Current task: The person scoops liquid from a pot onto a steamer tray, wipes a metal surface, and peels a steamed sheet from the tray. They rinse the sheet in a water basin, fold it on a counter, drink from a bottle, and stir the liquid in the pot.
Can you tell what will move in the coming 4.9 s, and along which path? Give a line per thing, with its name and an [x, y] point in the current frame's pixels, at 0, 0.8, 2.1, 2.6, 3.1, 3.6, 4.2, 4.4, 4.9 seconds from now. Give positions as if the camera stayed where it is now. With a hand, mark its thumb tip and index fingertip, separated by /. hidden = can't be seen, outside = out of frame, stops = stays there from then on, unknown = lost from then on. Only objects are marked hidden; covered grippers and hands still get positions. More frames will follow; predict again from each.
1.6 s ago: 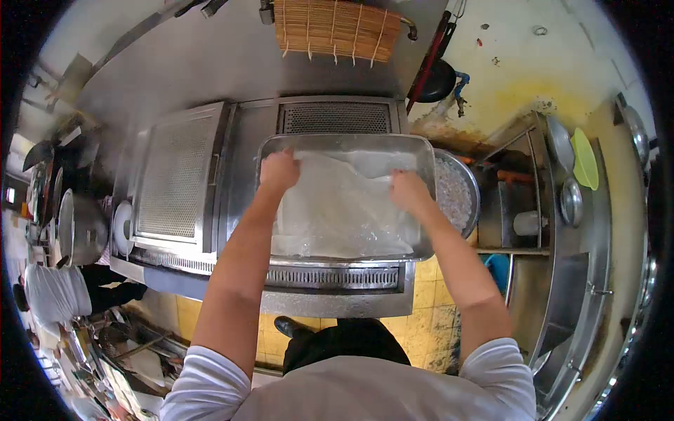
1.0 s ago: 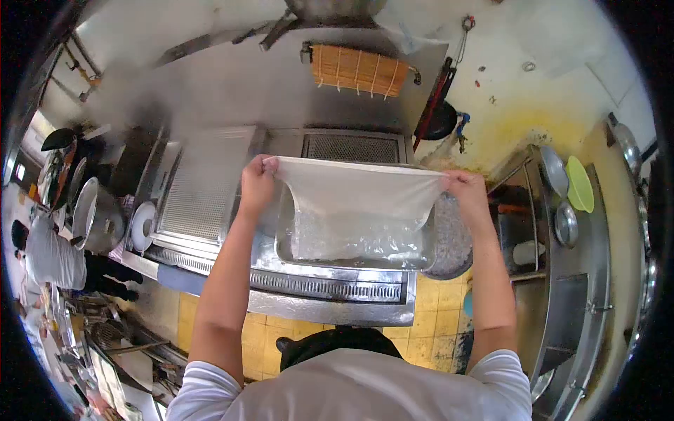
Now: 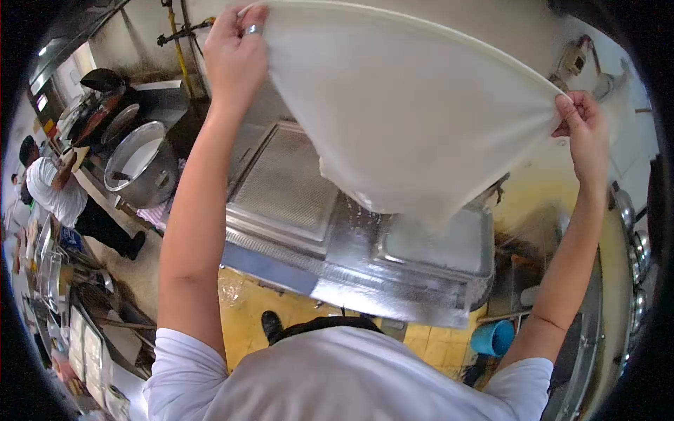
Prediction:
white steaming cloth: [400, 116] [194, 134] [267, 208] [277, 185] [282, 178] [272, 170] [275, 169] [264, 158] [270, 166]
left hand: [260, 7]/[258, 7] [127, 85]/[130, 81] [234, 167]/[231, 168] [253, 136]/[252, 137] [260, 129]/[259, 128] [252, 133]/[254, 126] [257, 139]/[264, 130] [255, 138]/[263, 127] [226, 202]/[232, 194]
right hand: [559, 96]/[556, 100] [302, 66]/[309, 69] [337, 201]/[341, 203] [347, 165]/[352, 169] [353, 154]/[356, 157] [300, 151]/[315, 148] [246, 158]/[248, 158] [218, 199]/[225, 202] [274, 217]/[277, 218]

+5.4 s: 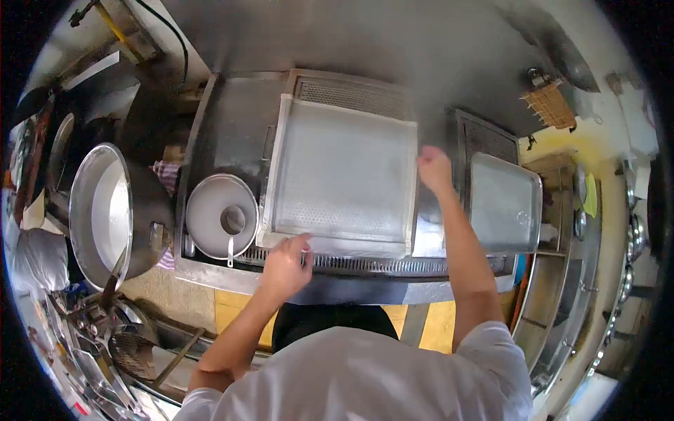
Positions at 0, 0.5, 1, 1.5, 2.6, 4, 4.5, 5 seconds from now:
wooden-handled metal ladle: [115, 274] [115, 274] [115, 274] [115, 274] [115, 274] [122, 221] [111, 266] [132, 205]
left hand: [307, 255]/[308, 238] [310, 282]/[310, 267] [271, 274]/[269, 261] [274, 287]/[273, 274] [406, 286]/[411, 281] [109, 305]/[103, 294] [111, 295]/[107, 288] [110, 295]/[108, 289]
right hand: [420, 155]/[424, 152] [410, 151]/[422, 127] [362, 218]/[365, 208] [332, 226]/[337, 222] [438, 276]/[435, 281] [105, 259]/[111, 252] [87, 313]/[90, 304] [132, 251]/[133, 241]

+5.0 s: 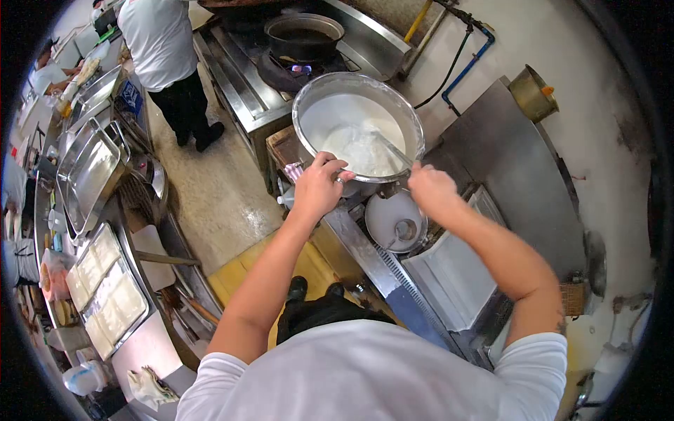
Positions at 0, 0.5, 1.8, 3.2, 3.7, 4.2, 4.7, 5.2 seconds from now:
wooden-handled metal ladle: [399, 155] [387, 171] [406, 169] [439, 194] [425, 108] [376, 77] [316, 68] [287, 96]
small metal measuring cup: [404, 230] [404, 230] [404, 230] hidden [406, 229] [402, 231] [459, 140] [376, 109]
left hand: [351, 174]/[344, 167] [351, 173]/[344, 167] [352, 173]/[343, 168] [448, 216]/[456, 213] [436, 117]/[449, 119] [382, 64]/[385, 57] [313, 54]/[313, 45] [290, 83]/[293, 75]
right hand: [421, 185]/[420, 180] [407, 176]/[412, 179] [421, 174]/[430, 180] [489, 243]/[470, 232] [391, 234]/[392, 236] [391, 239]/[389, 239] [447, 153]/[444, 149] [390, 121]/[390, 119]

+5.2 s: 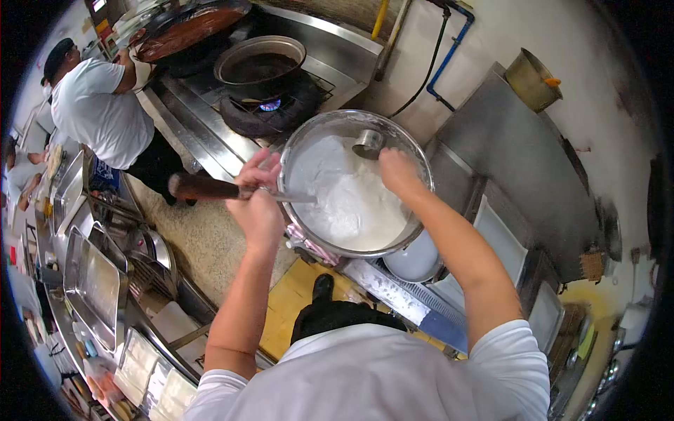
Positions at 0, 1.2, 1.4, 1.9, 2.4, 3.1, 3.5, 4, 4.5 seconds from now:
wooden-handled metal ladle: [269, 195] [308, 214] stops
small metal measuring cup: [369, 145] [424, 184] [476, 213] [517, 268] [505, 270] [498, 282] [512, 276] [532, 250] [539, 275]
left hand: [268, 180]/[268, 175] [325, 266]/[309, 255] [383, 289]/[376, 276] [463, 308]/[464, 299] [461, 315]/[462, 307] [426, 300]/[428, 291] [426, 297]/[428, 288] [482, 299]/[485, 283] [499, 260]/[489, 239]
right hand: [390, 163]/[388, 160] [444, 215]/[436, 211] [491, 242]/[483, 237] [517, 287]/[514, 286] [500, 283]/[499, 286] [493, 298]/[494, 299] [509, 290]/[508, 292] [524, 272]/[529, 262] [528, 300]/[533, 287]

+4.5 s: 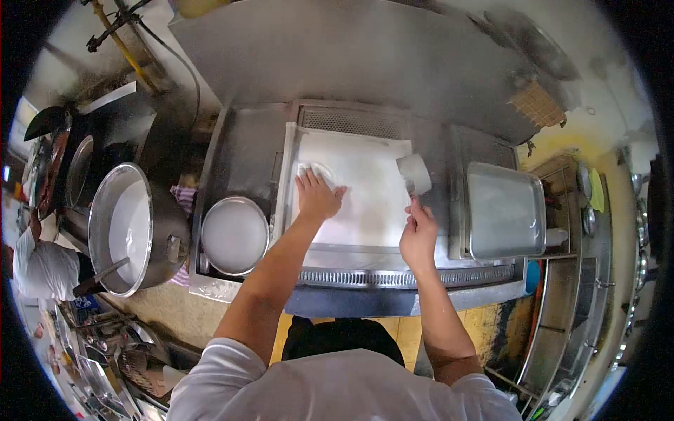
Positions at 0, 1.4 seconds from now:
small metal measuring cup: [414, 174] [263, 214]
left hand: [343, 187]/[313, 170] [232, 251]/[228, 247]
right hand: [413, 223]/[411, 198] [289, 243]/[276, 234]

